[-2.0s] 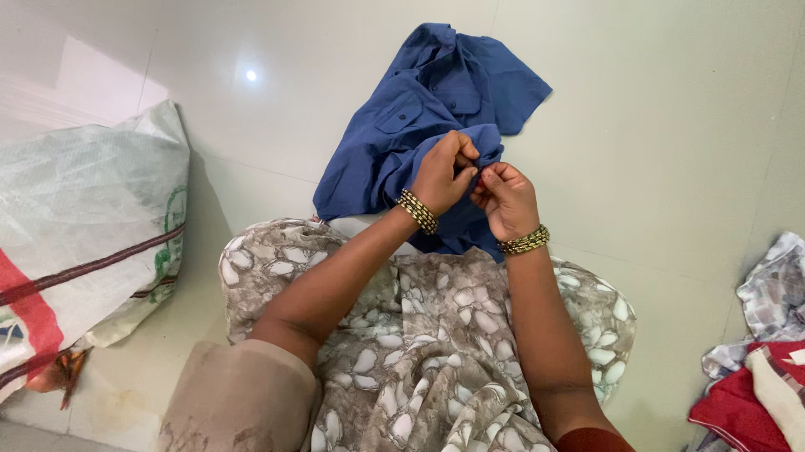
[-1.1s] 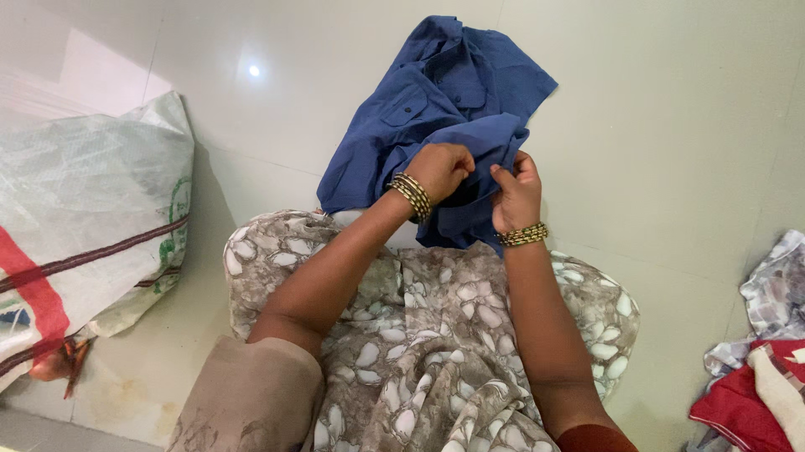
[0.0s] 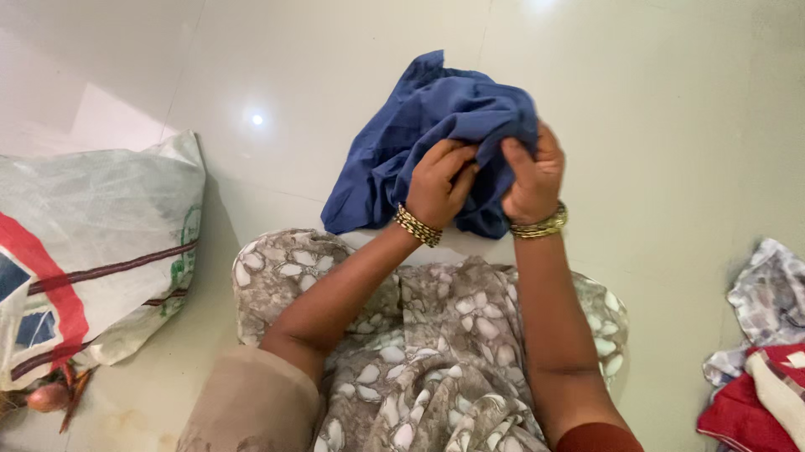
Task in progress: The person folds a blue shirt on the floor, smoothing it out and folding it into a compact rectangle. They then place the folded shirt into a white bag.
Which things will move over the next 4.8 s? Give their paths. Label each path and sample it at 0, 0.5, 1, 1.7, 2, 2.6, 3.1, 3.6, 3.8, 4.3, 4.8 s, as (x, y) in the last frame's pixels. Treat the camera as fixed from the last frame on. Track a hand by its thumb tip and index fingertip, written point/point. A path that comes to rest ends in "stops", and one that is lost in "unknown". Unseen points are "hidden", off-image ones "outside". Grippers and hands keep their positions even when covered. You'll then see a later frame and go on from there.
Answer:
blue shirt: (434, 132) (431, 156) (428, 164) (430, 158) (432, 155) (430, 156) stops
left hand: (469, 168)/(471, 155) (449, 207)/(449, 192) (461, 215)/(463, 206) (482, 215)/(487, 206) (487, 213)/(482, 202) (490, 217)/(478, 213) (487, 211)/(491, 208) (486, 209)/(487, 206) (485, 210)/(485, 206) (492, 218)/(488, 211) (483, 215)/(470, 204)
right hand: (509, 148)/(515, 128) (493, 197)/(490, 199) (461, 243)/(471, 209) (496, 216)/(498, 210) (498, 225)/(497, 209) (513, 217)/(521, 214) (495, 217)/(503, 222) (492, 219)/(497, 218) (497, 219)/(499, 217) (497, 220)/(500, 218) (487, 219)/(490, 217)

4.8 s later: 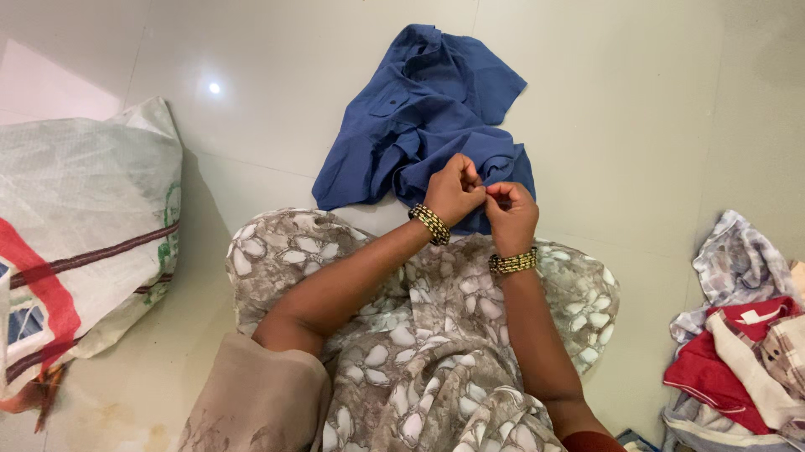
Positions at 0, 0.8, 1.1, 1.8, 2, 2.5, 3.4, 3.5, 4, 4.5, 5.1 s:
blue shirt: (425, 123) (425, 123) (425, 123) (425, 123) (425, 124) (425, 122) (449, 127) (444, 135) (486, 153) (489, 189) (524, 220)
left hand: (483, 189)/(471, 178) (483, 187)/(468, 177) (481, 186)/(466, 178) (480, 183)/(466, 180) (480, 185)/(466, 181) (478, 189)/(467, 180) (456, 146)/(439, 134) (408, 116)/(384, 104) (403, 144)/(385, 147) (451, 140)/(432, 145) (510, 180)/(511, 173)
right hand: (487, 193)/(490, 191) (489, 193)/(492, 190) (487, 194)/(491, 189) (495, 190)/(494, 192) (496, 192)/(494, 194) (490, 195)/(491, 192) (493, 198)/(498, 191) (517, 200)/(520, 189) (625, 216)/(628, 208) (636, 215)/(653, 201) (549, 217)/(566, 193)

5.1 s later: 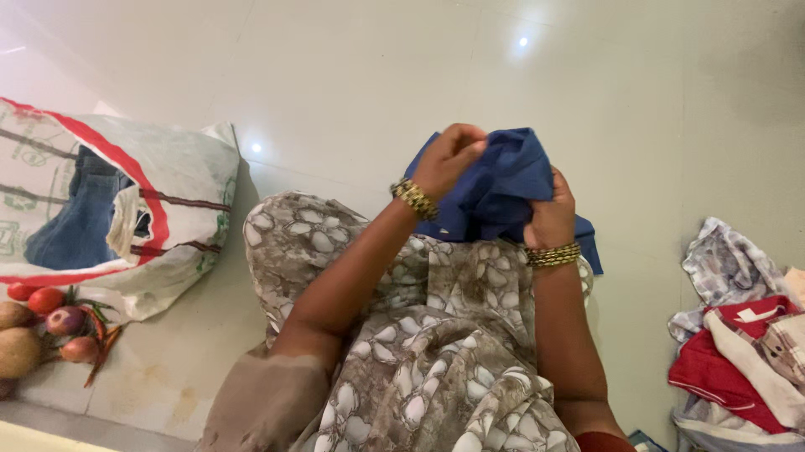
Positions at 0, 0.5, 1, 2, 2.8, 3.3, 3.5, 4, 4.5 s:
blue shirt: (501, 186) (493, 153) (504, 167) (452, 159) (469, 155) (548, 134) (564, 120) (561, 116) (579, 128)
left hand: (482, 143)/(482, 140) (485, 236)/(450, 191) (462, 127)/(465, 122) (465, 102)/(474, 89) (484, 51)/(483, 36) (431, 226)/(428, 195) (424, 193)/(416, 187) (387, 138)/(389, 135) (458, 185)/(454, 197)
right hand: (520, 180)/(532, 158) (534, 144)/(552, 112) (643, 172)/(687, 156) (516, 192)/(516, 180) (538, 91)/(532, 89) (627, 19)/(628, 31) outside outside/(693, 2) (694, 5)/(688, 8)

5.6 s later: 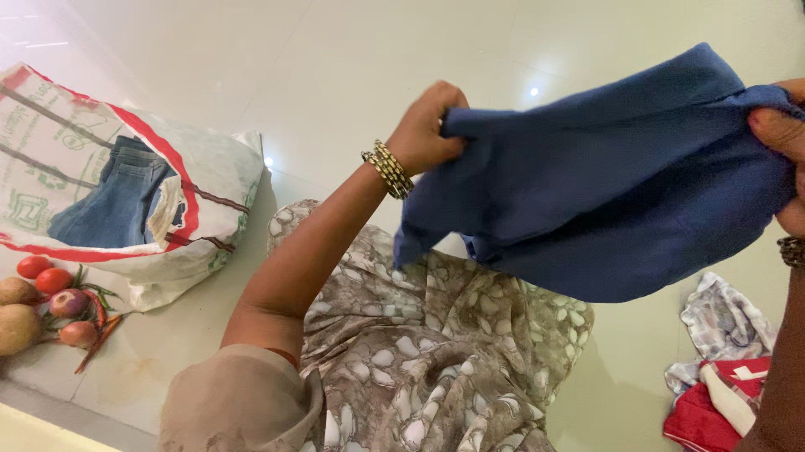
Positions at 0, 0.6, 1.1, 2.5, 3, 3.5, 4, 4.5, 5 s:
blue shirt: (604, 182) (646, 201) (661, 198) (640, 167) (623, 204) (479, 198) (470, 187) (474, 194) (482, 188)
left hand: (466, 143)/(463, 118) (476, 223)/(483, 184) (477, 228)/(474, 214) unknown
right hand: (754, 119)/(756, 117) (770, 109)/(765, 115) (776, 125)/(771, 106) (750, 99)/(759, 86) (702, 118)/(703, 109) (459, 102)/(484, 75) (516, 256)/(535, 240) (496, 272)/(492, 269) (408, 260)/(402, 252)

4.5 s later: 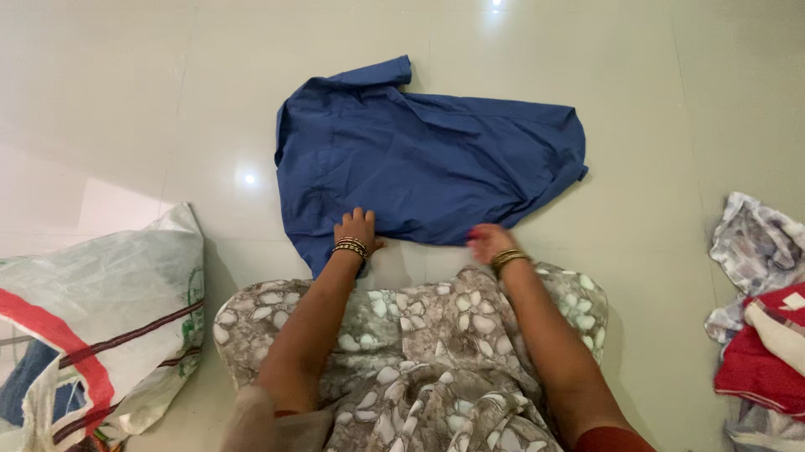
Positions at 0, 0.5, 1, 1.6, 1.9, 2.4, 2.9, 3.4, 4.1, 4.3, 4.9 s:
blue shirt: (425, 163) (430, 154) (444, 159) (455, 199) (457, 208) (431, 44) (411, 120) (398, 133) (409, 171) (414, 166) (409, 163)
left hand: (382, 245)/(368, 213) (369, 210)/(371, 203) (386, 198)/(393, 187) (314, 211)/(312, 191) (257, 204)/(264, 188) outside (308, 211)/(311, 200) (343, 230)/(336, 208) (344, 235)/(337, 226) (342, 223)/(334, 214) (362, 99)/(358, 80)
right hand: (477, 232)/(472, 230) (382, 256)/(377, 247) (502, 184)/(473, 172) (617, 179)/(612, 174) (672, 181)/(667, 188) outside (573, 180)/(571, 177) (480, 216)/(481, 199) (479, 220)/(487, 217) (490, 198)/(496, 196) (534, 99)/(539, 86)

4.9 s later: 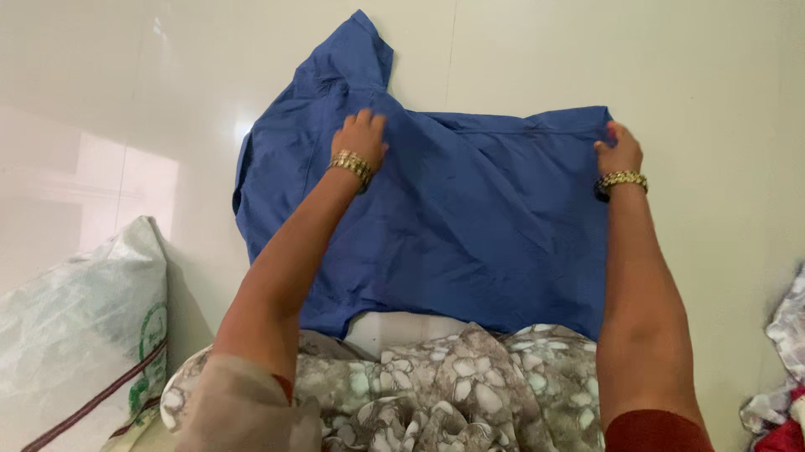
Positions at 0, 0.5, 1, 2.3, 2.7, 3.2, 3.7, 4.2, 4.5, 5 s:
blue shirt: (434, 213) (445, 202) (451, 206) (449, 172) stops
left hand: (383, 146)/(380, 121) (364, 77)/(371, 70) (417, 98)/(411, 84) (466, 133)/(464, 96) (458, 112)/(440, 72) (505, 187)/(497, 149) (498, 187)/(491, 150) (479, 206)/(469, 174) (510, 236)/(508, 203) (522, 261)/(514, 224)
right hand: (597, 145)/(606, 128) (653, 103)/(654, 83) (687, 106)/(696, 104) (537, 126)/(559, 95) (533, 107)/(550, 70) (507, 187)/(516, 156) (524, 189)/(537, 157) (576, 213)/(607, 187) (538, 235)/(547, 206) (530, 266)/(535, 230)

